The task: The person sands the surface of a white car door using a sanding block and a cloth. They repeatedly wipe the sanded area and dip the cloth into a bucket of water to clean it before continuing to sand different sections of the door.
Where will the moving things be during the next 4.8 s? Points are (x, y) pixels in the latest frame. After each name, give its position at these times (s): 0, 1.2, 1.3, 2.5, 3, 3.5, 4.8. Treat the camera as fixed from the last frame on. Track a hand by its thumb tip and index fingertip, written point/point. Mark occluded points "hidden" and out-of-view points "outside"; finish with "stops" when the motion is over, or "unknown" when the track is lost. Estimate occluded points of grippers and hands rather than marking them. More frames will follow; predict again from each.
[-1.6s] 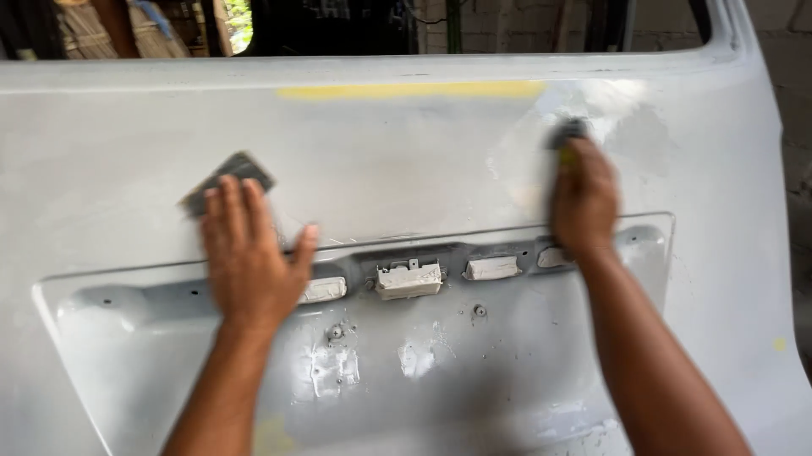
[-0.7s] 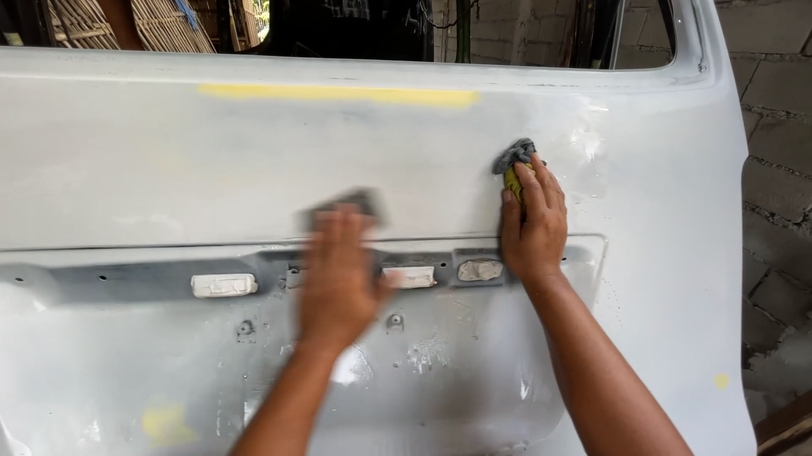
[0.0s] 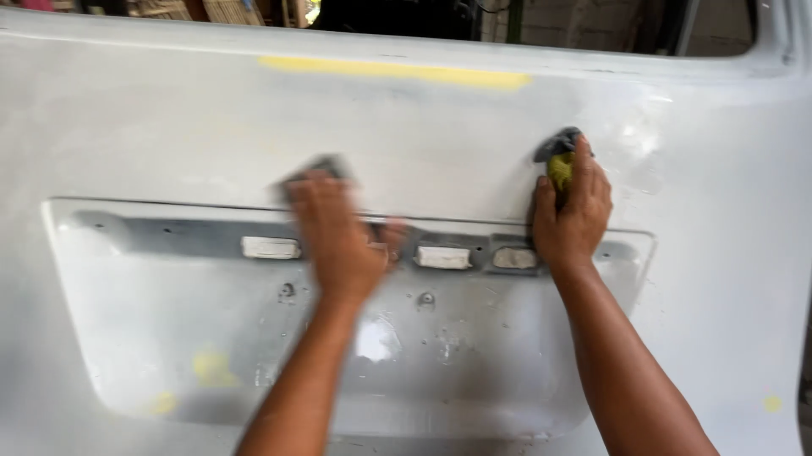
dark gray sanding block: (315, 182) (239, 199) (160, 181) (240, 197) (257, 165) (161, 86) (54, 115)
gray and yellow cloth: (561, 157) (310, 114) (315, 114) (312, 116) stops
left hand: (397, 218)/(337, 172) (264, 261)/(240, 188) (208, 247)/(191, 178) (278, 288)/(265, 207) (280, 252)/(282, 173) (209, 144)/(189, 80) (150, 147)/(119, 109)
right hand: (546, 177)/(573, 139) (319, 135)/(320, 99) (316, 135)/(317, 99) (314, 138)/(314, 101) (308, 139)/(309, 102) (309, 143)/(313, 109) (299, 148)/(312, 107)

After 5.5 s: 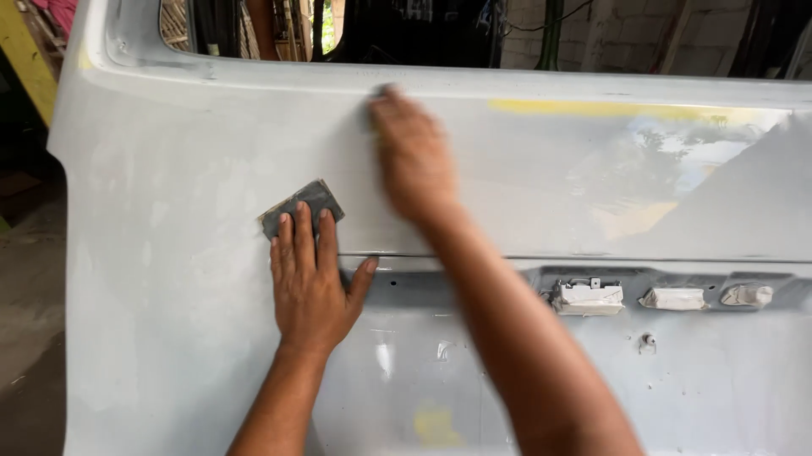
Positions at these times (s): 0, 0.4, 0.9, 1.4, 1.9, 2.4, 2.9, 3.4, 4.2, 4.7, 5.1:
dark gray sanding block: (302, 213) (294, 210) (296, 215) (396, 223) (439, 212) (518, 155) (656, 201) (524, 236) (286, 213) (276, 214) (338, 201)
gray and yellow cloth: (384, 111) (592, 152) (503, 211) (685, 203) (744, 195) (726, 188) (749, 188) (609, 162) (334, 166) (430, 227) (576, 174)
left hand: (373, 257)/(322, 212) (369, 260)/(319, 209) (350, 260)/(320, 214) (457, 272)/(419, 221) (543, 250)/(468, 200) (603, 191)/(534, 137) (714, 290)/(679, 207) (591, 328)/(556, 242) (355, 260)/(307, 218) (348, 258)/(309, 215) (413, 258)/(365, 200)
right hand: (388, 137)/(381, 100) (585, 165)/(601, 136) (512, 235)/(503, 205) (680, 224)/(693, 188) (734, 215)/(752, 180) (719, 211)/(729, 174) (744, 210)/(757, 174) (597, 189)/(611, 147) (355, 181)/(330, 163) (452, 251)/(432, 222) (579, 198)/(579, 162)

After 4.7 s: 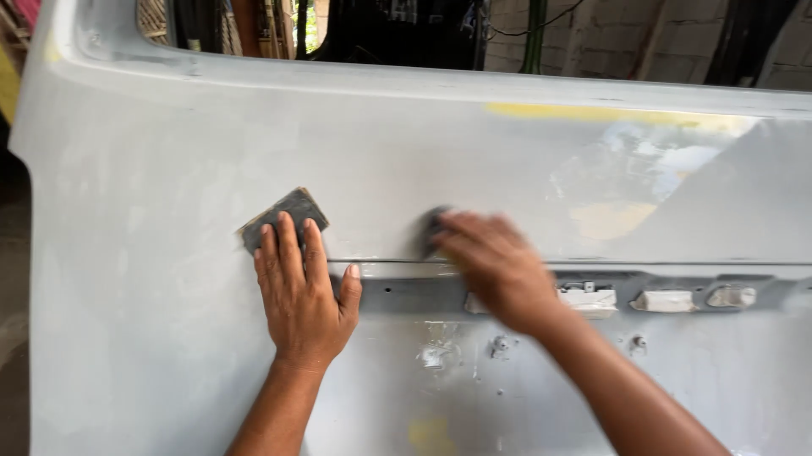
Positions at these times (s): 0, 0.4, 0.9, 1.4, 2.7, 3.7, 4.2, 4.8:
dark gray sanding block: (283, 222) (348, 208) (351, 235) (443, 180) (537, 185) (313, 247) (331, 247) (466, 368)
gray and yellow cloth: (440, 236) (585, 184) (589, 179) (595, 182) (597, 182) (305, 163) (567, 185) (579, 374)
left hand: (357, 267)/(316, 223) (426, 267)/(374, 208) (456, 278)/(393, 225) (526, 245)/(455, 180) (576, 276)/(547, 181) (353, 281)/(339, 241) (336, 282)/(347, 254) (465, 402)/(473, 375)
right hand: (463, 260)/(442, 230) (588, 207)/(588, 172) (590, 204)/(593, 167) (594, 205)/(597, 171) (594, 205)/(600, 172) (323, 193)/(306, 159) (560, 203)/(560, 173) (584, 404)/(578, 379)

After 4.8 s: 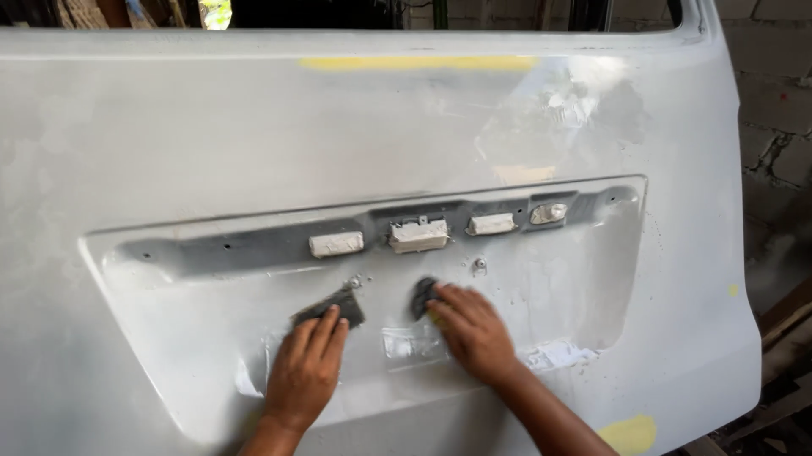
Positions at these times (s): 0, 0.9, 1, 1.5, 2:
dark gray sanding block: (330, 314) (494, 327) (498, 320) (519, 290) (521, 290)
gray and yellow cloth: (430, 301) (519, 365) (524, 365) (473, 336) (499, 326)
left hand: (332, 344)/(337, 319) (474, 333)/(470, 314) (482, 334)/(466, 315) (480, 339)/(459, 318) (493, 348)/(492, 318)
right hand: (436, 327)/(427, 306) (503, 337)/(490, 333) (509, 330)/(495, 327) (529, 294)/(518, 290) (524, 292)/(522, 295)

